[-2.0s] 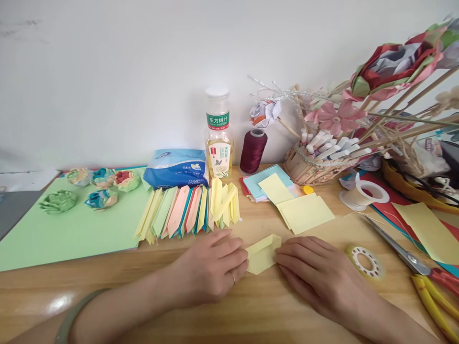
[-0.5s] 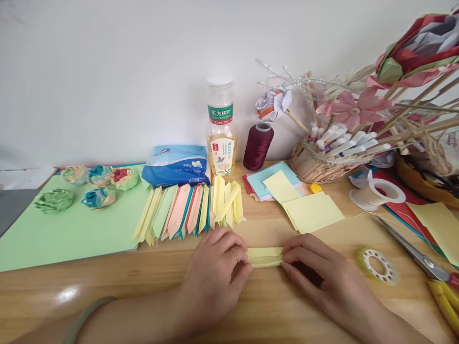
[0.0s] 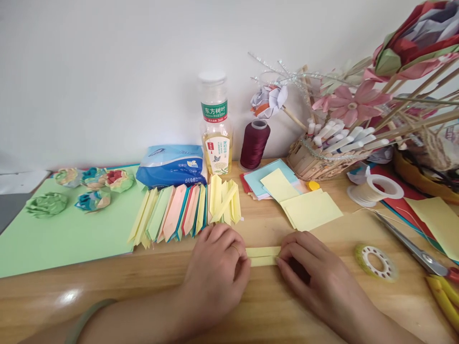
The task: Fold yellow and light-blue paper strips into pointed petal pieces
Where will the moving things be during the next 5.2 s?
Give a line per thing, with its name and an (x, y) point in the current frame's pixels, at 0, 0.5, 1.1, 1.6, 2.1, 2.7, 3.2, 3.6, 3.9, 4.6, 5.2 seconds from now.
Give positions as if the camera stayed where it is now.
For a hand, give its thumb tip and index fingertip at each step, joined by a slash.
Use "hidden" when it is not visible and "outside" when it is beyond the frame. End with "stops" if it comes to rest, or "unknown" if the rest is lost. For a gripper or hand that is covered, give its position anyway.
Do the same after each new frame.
left hand: (244, 254)/(244, 265) (244, 253)/(246, 261) (252, 283)/(264, 264) (242, 287)/(256, 266) (242, 283)/(255, 266) (254, 275)/(251, 269) (251, 265)/(253, 262) (250, 264)/(253, 265) (250, 263)/(252, 265) (252, 262)/(251, 267) (250, 266)/(247, 270)
right hand: (283, 256)/(283, 268) (284, 255)/(285, 267) (289, 279)/(264, 265) (284, 281)/(259, 261) (302, 263)/(279, 248) (283, 265)/(268, 253) (284, 257)/(273, 240) (289, 261)/(275, 242) (289, 243)/(271, 236) (282, 243)/(278, 247) (289, 265)/(268, 257)

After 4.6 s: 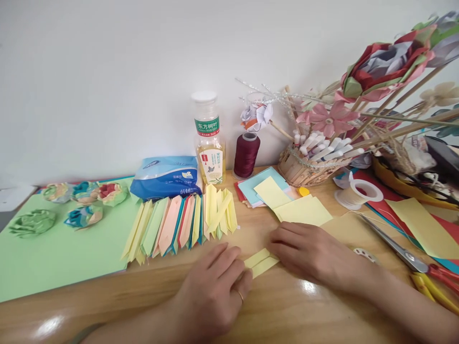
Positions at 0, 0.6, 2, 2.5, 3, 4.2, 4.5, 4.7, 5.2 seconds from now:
yellow folded paper petal: (261, 262) (257, 264) (259, 259) (255, 262) (256, 261) (259, 262) (260, 256) (255, 266) (223, 214)
left hand: (248, 271)/(247, 277) (246, 276)/(244, 281) (238, 262)/(256, 259) (232, 293)/(239, 275) (230, 302)/(234, 285) (219, 279)/(229, 283) (240, 291)/(243, 266) (225, 269)/(233, 262) (235, 258)/(234, 244)
right hand: (276, 250)/(273, 254) (283, 273)/(264, 265) (266, 244)/(270, 255) (269, 240)/(270, 252) (276, 239)/(264, 245) (300, 256)/(280, 253) (293, 264)/(276, 259) (283, 281)/(268, 269) (306, 223)/(318, 224)

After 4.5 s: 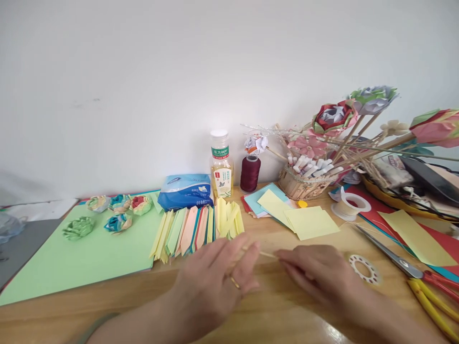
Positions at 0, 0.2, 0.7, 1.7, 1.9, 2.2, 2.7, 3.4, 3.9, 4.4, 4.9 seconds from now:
yellow folded paper petal: (264, 254) (260, 264) (233, 221) hidden hidden hidden hidden hidden hidden hidden hidden
yellow rectangular paper strip: (313, 222) (313, 222) (308, 219) (258, 260) (256, 269) (255, 266) (259, 264) (260, 263) (259, 263) stops
left hand: (248, 269)/(250, 254) (237, 259)/(242, 255) (243, 259)/(242, 247) (258, 293)/(252, 288) (250, 289)/(247, 293) (243, 274)/(243, 285) (238, 271)/(243, 264) (233, 268)/(236, 272) (232, 267)/(235, 273) (235, 269)/(254, 264) (237, 275)/(256, 263)
right hand: (290, 258)/(277, 255) (282, 271)/(271, 262) (304, 231)/(315, 232) (266, 280)/(259, 284) (266, 286)/(265, 296) (274, 265)/(272, 276) (280, 258)/(284, 268) (279, 257)/(290, 265) (278, 253)/(288, 261) (278, 252)/(288, 259) (282, 250)/(285, 257)

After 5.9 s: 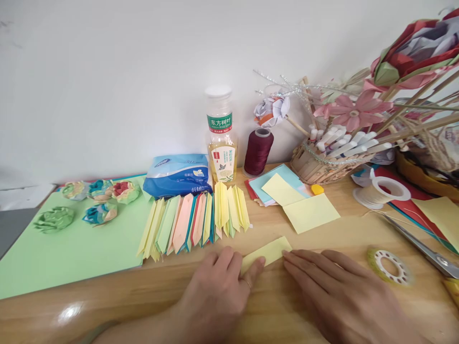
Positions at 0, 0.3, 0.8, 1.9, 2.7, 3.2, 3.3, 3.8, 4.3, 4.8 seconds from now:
yellow rectangular paper strip: (265, 254) (264, 254) (262, 255) (259, 260) (266, 247) (261, 298) (260, 297) (258, 303) (255, 308) (254, 308)
left hand: (242, 277)/(263, 255) (245, 277)/(264, 255) (256, 294)/(257, 273) (224, 299)/(230, 288) (252, 292)/(273, 269) (252, 290)/(254, 301) (246, 284)/(252, 296) outside/(244, 336) outside outside
right hand: (319, 278)/(284, 267) (324, 279)/(289, 260) (307, 296)/(274, 267) (332, 275)/(302, 256) (287, 268)/(285, 275) outside (281, 340)/(263, 335) outside/(262, 338) outside (265, 334)/outside

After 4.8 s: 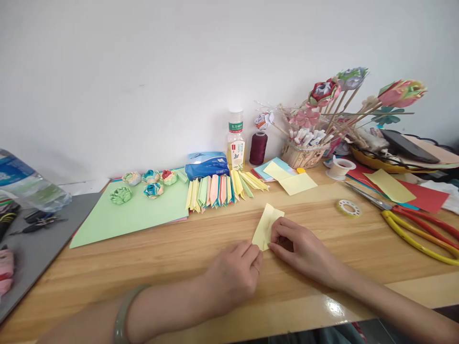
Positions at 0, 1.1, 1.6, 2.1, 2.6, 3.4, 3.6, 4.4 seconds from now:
yellow rectangular paper strip: (267, 227) (266, 226) (260, 218) (261, 214) (273, 254) stops
left hand: (256, 264)/(259, 261) (260, 259)/(262, 254) (251, 243)/(253, 237) (247, 237)/(251, 232) (251, 240)/(256, 236) stops
right hand: (275, 241)/(277, 249) (272, 238)/(278, 247) (278, 245)/(268, 244) (269, 259)/(256, 235) (269, 241)/(264, 243) (266, 234)/(261, 235) stops

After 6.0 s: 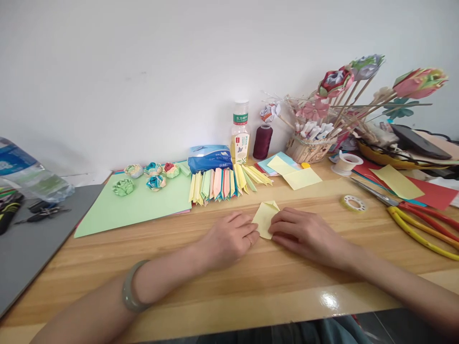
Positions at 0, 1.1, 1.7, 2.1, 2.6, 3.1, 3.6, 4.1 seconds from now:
yellow rectangular paper strip: (265, 220) (264, 218) (266, 218) (267, 227) (280, 250) stops
right hand: (275, 233)/(270, 237) (269, 226)/(271, 233) (281, 237)/(268, 237) (272, 247)/(267, 246) (272, 222)/(273, 226) (277, 235)/(269, 234) (278, 236)/(271, 239) (285, 234)/(274, 236)

